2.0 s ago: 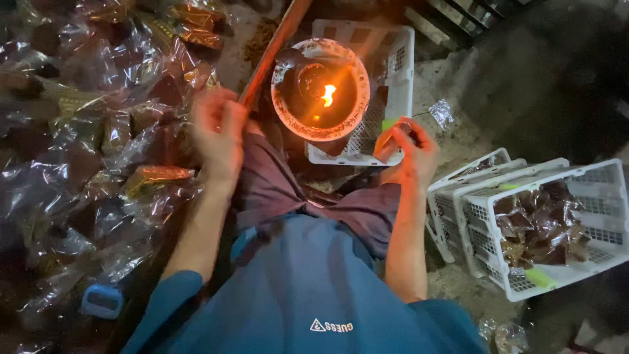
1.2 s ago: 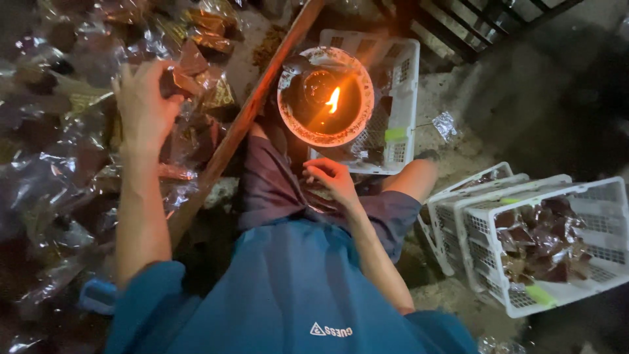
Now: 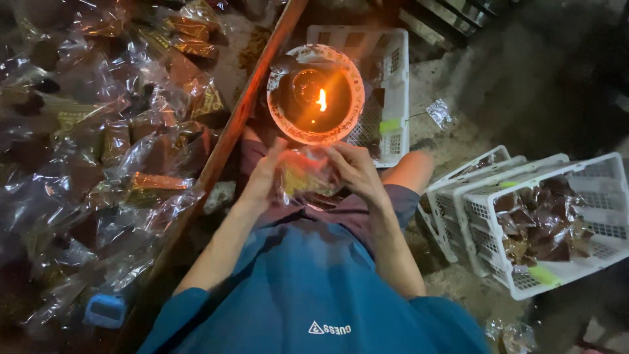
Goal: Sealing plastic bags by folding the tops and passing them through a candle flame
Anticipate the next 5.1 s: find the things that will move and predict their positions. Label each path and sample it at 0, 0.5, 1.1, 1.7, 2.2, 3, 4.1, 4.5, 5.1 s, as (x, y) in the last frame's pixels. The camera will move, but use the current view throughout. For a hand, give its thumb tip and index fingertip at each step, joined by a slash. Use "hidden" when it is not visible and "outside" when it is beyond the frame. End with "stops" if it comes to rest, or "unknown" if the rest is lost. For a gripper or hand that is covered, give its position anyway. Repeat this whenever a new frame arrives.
brown triangular packet in clear plastic: (303, 173) (306, 197) (315, 164) (321, 148) (316, 153) hidden hidden hidden hidden
brown triangular packet in clear plastic: (183, 69) (183, 69) (183, 69) (183, 69) (183, 69) hidden (313, 209) (318, 180) (310, 162)
left hand: (277, 146)/(294, 163) (306, 185)/(312, 179) (313, 167)/(310, 151) (301, 150)/(324, 168) (312, 139)/(311, 130) (193, 72)/(160, 59) (261, 133)/(316, 156) (314, 176)/(318, 173) (315, 149)/(316, 144)
right hand: (323, 151)/(323, 171) (336, 160)/(329, 145) (333, 151)/(337, 154) (328, 117)/(322, 120) (318, 149)/(321, 135) (359, 164)/(359, 155) (312, 180)/(325, 190) (339, 155)/(345, 150) (340, 151)/(340, 139)

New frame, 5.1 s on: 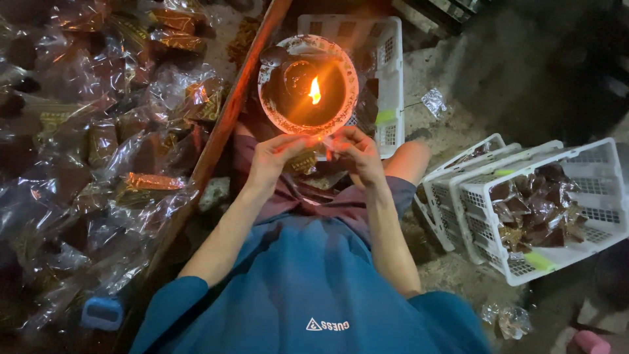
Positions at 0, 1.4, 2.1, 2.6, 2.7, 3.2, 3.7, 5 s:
brown triangular packet in clear plastic: (306, 157) (375, 137) hidden hidden hidden hidden hidden hidden
brown triangular packet in clear plastic: hidden hidden (269, 123) (318, 167) (319, 169) (312, 164) (313, 177) (315, 148)
left hand: (311, 144)/(312, 139) (218, 104)/(209, 80) (281, 135)/(265, 110) (329, 179)/(318, 136) (314, 164)/(323, 156) (326, 161)/(317, 151) (316, 176)/(317, 172) (306, 140)/(307, 130)
right hand: (337, 146)/(337, 134) (391, 145)/(394, 137) (315, 151)/(308, 134) (317, 151)/(338, 155) (329, 142)/(345, 145) (321, 146)/(325, 142) (329, 168)/(320, 155) (316, 145)/(322, 130)

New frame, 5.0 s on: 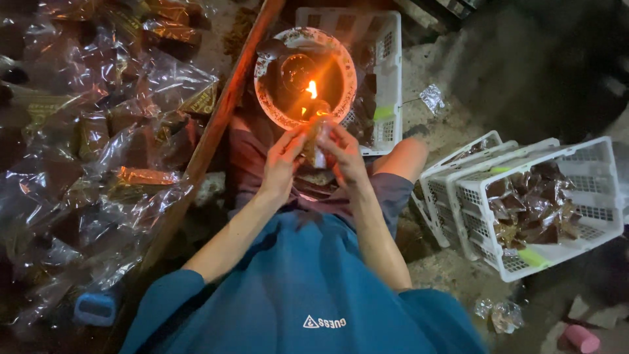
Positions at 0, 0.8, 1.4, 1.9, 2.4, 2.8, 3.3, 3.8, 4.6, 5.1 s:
brown triangular packet in clear plastic: (172, 31) (172, 40) (310, 157) (321, 182) (320, 156) (319, 185) (305, 151) (316, 131) (365, 120) hidden
left hand: (305, 135)/(306, 125) (207, 44)/(178, 30) (319, 159)/(309, 147) (319, 165)/(323, 171) (313, 146)/(327, 153) (314, 177)/(322, 174) (299, 141)/(297, 134) (304, 148)/(328, 168) (156, 48)/(132, 30) (192, 56)/(162, 33)
right hand: (316, 140)/(322, 125) (336, 165)/(335, 156) (325, 133)/(324, 142) (324, 126)/(327, 138) (322, 142)/(327, 142) (344, 181)/(335, 178) (339, 143)/(341, 127) (316, 105)/(314, 113) (388, 132)/(400, 115) (334, 164)/(331, 158)

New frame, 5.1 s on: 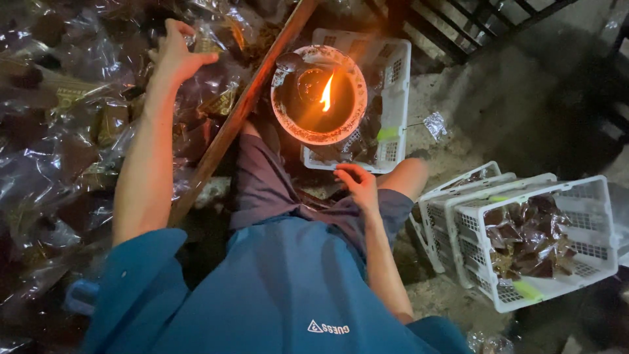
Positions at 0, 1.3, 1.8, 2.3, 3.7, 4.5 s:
brown triangular packet in clear plastic: hidden (322, 186) (321, 179) (324, 183) (307, 162) (334, 159)
left hand: (215, 57)/(189, 33) (324, 181)/(323, 169) (317, 172)/(325, 163) (328, 178)/(329, 162) (303, 143)/(312, 154) (319, 156)/(323, 148)
right hand: (341, 173)/(339, 167) (370, 143)/(376, 132) (364, 153)/(364, 136) (329, 168)/(339, 159) (323, 147)/(319, 138) (336, 147)/(339, 133)

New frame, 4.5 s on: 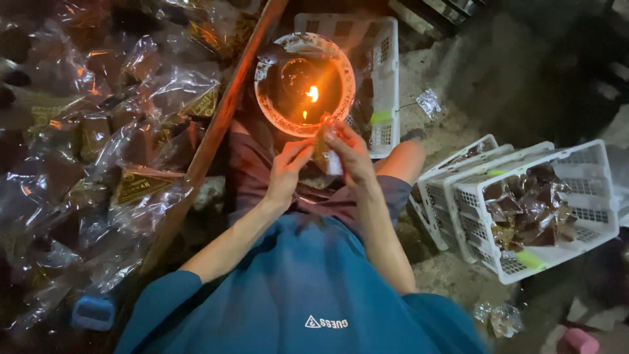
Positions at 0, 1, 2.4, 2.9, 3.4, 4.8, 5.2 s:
brown triangular packet in clear plastic: (208, 36) (249, 102) (328, 175) (318, 187) (301, 154) hidden hidden
left hand: (311, 148)/(314, 139) (234, 91)/(254, 84) (321, 172)/(322, 171) (315, 187)/(321, 181) (299, 134)/(302, 138) (175, 61)/(143, 48) (118, 47)/(140, 50)
right hand: (327, 137)/(330, 122) (309, 158)/(321, 129) (359, 136)/(358, 132) (334, 179)/(322, 170) (338, 148)/(336, 131) (378, 144)/(379, 131) (322, 165)/(319, 159)

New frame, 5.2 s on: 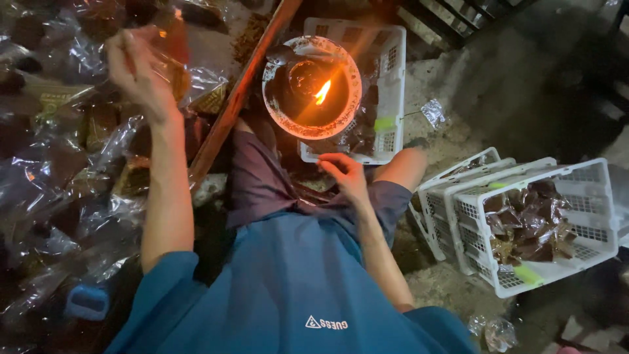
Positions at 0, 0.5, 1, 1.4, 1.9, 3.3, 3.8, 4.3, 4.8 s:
brown triangular packet in clear plastic: (167, 44) (274, 132) (271, 117) (294, 139) (316, 166) (317, 173) (322, 165) (307, 157) (305, 140)
brown triangular packet in clear plastic: hidden hidden (204, 90) (160, 62) stops
left hand: (126, 39)/(148, 43) (238, 105)/(249, 109) (179, 92)/(200, 71) (271, 118)/(296, 115) (299, 139)/(311, 147) (320, 169)/(326, 161) (326, 161)/(327, 149) (301, 143)/(310, 150) (288, 143)/(297, 142)
right hand: (325, 165)/(321, 158) (264, 147)/(271, 126) (267, 134)/(279, 116) (317, 153)/(315, 130) (339, 158)/(331, 145) (355, 147)/(356, 140) (341, 150)/(339, 147) (314, 129)/(313, 128) (311, 133)/(310, 139)

